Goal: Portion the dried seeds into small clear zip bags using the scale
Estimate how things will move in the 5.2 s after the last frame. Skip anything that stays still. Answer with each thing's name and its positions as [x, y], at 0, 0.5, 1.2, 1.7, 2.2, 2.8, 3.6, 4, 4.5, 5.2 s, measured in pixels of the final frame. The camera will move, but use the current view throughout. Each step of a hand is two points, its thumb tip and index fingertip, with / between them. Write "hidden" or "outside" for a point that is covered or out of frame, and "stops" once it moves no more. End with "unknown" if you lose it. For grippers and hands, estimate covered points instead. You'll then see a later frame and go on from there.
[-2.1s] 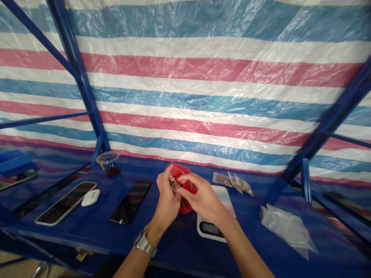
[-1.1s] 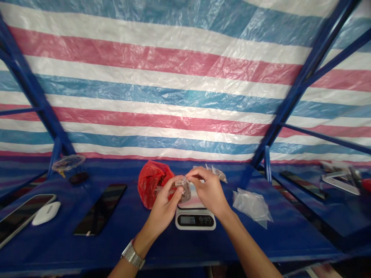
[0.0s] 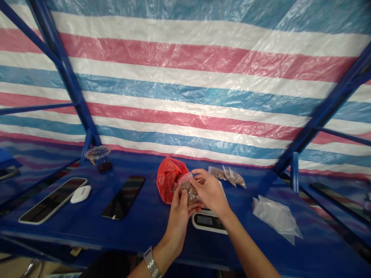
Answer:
small clear zip bag of seeds: [189, 189] [183, 184] [184, 185] [184, 182] [203, 186] [209, 195] stops
left hand: [189, 186]/[188, 184] [182, 180]/[183, 178] [183, 181]/[190, 183] [189, 187]/[179, 175] [200, 186]/[199, 183] [187, 183]/[188, 182] [175, 185]/[179, 182] [175, 175]/[177, 172] [172, 176]/[173, 169] [186, 190]/[191, 187]
right hand: [191, 179]/[190, 174] [183, 172]/[179, 172] [183, 174]/[179, 173] [189, 175]/[187, 174] [214, 177]/[214, 173] [216, 181]/[211, 176] [223, 179]/[216, 176] [205, 177]/[201, 165] [222, 166]/[216, 163] [216, 178]/[212, 178]

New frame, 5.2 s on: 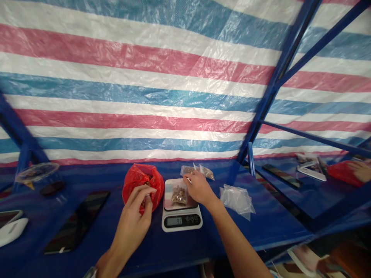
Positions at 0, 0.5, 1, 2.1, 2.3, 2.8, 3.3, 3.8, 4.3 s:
small clear zip bag of seeds: [179, 194] [162, 188] [119, 186] [108, 187] [105, 189] [114, 192] [126, 187] [109, 187] [145, 194]
small clear plastic scoop cup: hidden hidden [143, 193] [150, 186] [151, 184] [137, 176] [142, 178] [146, 179] [164, 195]
red plastic bag of dried seeds: [143, 185] [143, 185] [143, 185] [136, 192] stops
left hand: [150, 197]/[156, 192] [159, 189]/[157, 179] [134, 184]/[126, 184] [125, 187]/[122, 183] [119, 185]/[118, 180] [126, 187]/[124, 187] [134, 186]/[132, 182] [121, 180]/[118, 180] [157, 194]/[153, 186]
right hand: [185, 178]/[182, 178] [170, 179]/[167, 182] [144, 193]/[142, 189] [152, 189]/[145, 186] [153, 188]/[146, 184] [144, 177]/[137, 174] [138, 184]/[118, 183] [144, 181]/[142, 176] [146, 205]/[146, 182]

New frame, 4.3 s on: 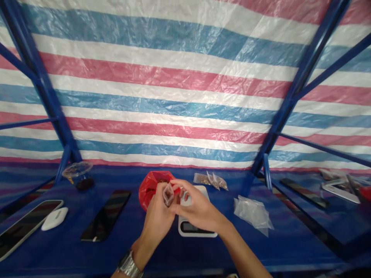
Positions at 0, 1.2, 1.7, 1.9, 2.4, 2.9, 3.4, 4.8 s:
small clear zip bag of seeds: [169, 195] [202, 201] [202, 201] [202, 201] [199, 200] stops
small clear plastic scoop cup: [185, 198] hidden hidden hidden [165, 191] stops
red plastic bag of dried seeds: [154, 190] [154, 190] [154, 190] [154, 190] [154, 190] [154, 190] [154, 190] [165, 190]
left hand: [176, 197]/[173, 190] [175, 203]/[179, 197] [179, 204]/[185, 200] [178, 206]/[184, 204] [170, 204]/[175, 200] [170, 184]/[173, 185] [170, 182]/[172, 183] [165, 180]/[166, 175]
right hand: [171, 205]/[170, 185] [214, 190]/[212, 183] [227, 186]/[223, 185] [223, 187]/[218, 186] [204, 192]/[201, 188] [195, 198]/[193, 188] [198, 193]/[196, 185] [199, 202]/[194, 189]

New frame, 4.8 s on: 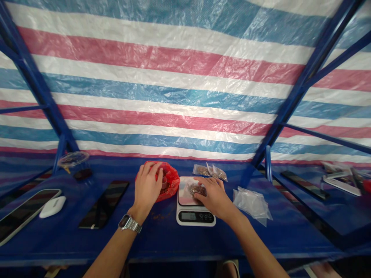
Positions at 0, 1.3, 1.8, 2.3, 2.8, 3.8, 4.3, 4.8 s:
small clear zip bag of seeds: [197, 189] [162, 177] [186, 182] [197, 189] [197, 189] [196, 181] [163, 181] [163, 180]
red plastic bag of dried seeds: [163, 181] [157, 184] [158, 178] [158, 178] [158, 178] [158, 178] [156, 183] [153, 183]
left hand: [163, 171]/[164, 166] [136, 182]/[140, 173] [159, 178]/[163, 179] [166, 179]/[169, 177] [158, 178]/[162, 175] [163, 180]/[168, 179] [147, 188]/[150, 183] [148, 190]/[153, 189]
right hand: [197, 193]/[193, 180] [169, 176]/[160, 169] [187, 185]/[185, 174] [212, 182]/[209, 172] [216, 176]/[211, 171] [194, 183]/[192, 173] [170, 180]/[163, 175] [167, 181]/[162, 174]

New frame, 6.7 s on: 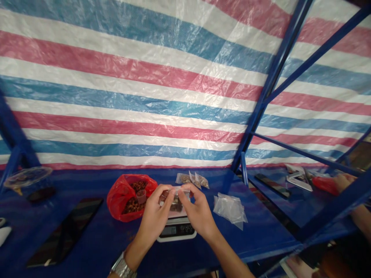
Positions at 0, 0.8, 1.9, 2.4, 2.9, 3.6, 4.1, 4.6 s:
small clear zip bag of seeds: [176, 200] [173, 206] [203, 180] [203, 185] stops
small clear zip bag: hidden hidden hidden hidden [223, 203] [144, 230] [119, 203] hidden
left hand: [176, 190]/[176, 192] [175, 200]/[174, 202] [129, 199]/[131, 195] [128, 210]/[130, 204] [156, 225]/[159, 218] [157, 217]/[161, 211] [126, 198]/[126, 198] [121, 204]/[124, 192]
right hand: [180, 190]/[179, 193] [173, 198]/[172, 199] [206, 173]/[205, 172] [219, 185]/[214, 181] [227, 195]/[226, 197] [157, 219]/[150, 223] [139, 199]/[142, 194] [144, 195]/[138, 193]

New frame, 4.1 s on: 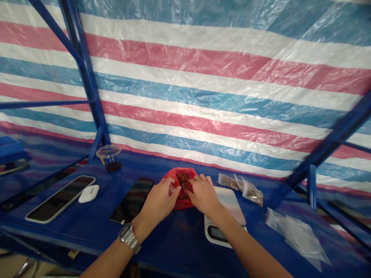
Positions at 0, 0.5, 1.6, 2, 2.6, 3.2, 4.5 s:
small clear plastic scoop cup: [187, 186] hidden [189, 182] [195, 180] [198, 176] [192, 182] [184, 178]
small clear zip bag: [171, 188] hidden [165, 178] [160, 179] [184, 185] [186, 188] [166, 178]
red plastic bag of dried seeds: [181, 188] [181, 187] [187, 185] [187, 184] [195, 187] [195, 187] [185, 188]
left hand: [177, 185]/[176, 185] [169, 190]/[171, 178] [177, 181]/[176, 173] [169, 173]/[163, 163] [191, 188]/[184, 167] [192, 191]/[183, 168] [177, 175]/[172, 172]
right hand: [186, 189]/[187, 185] [190, 186]/[183, 183] [188, 186]/[185, 179] [189, 185]/[188, 178] [201, 182]/[197, 173] [202, 191]/[181, 186] [185, 184]/[175, 181]

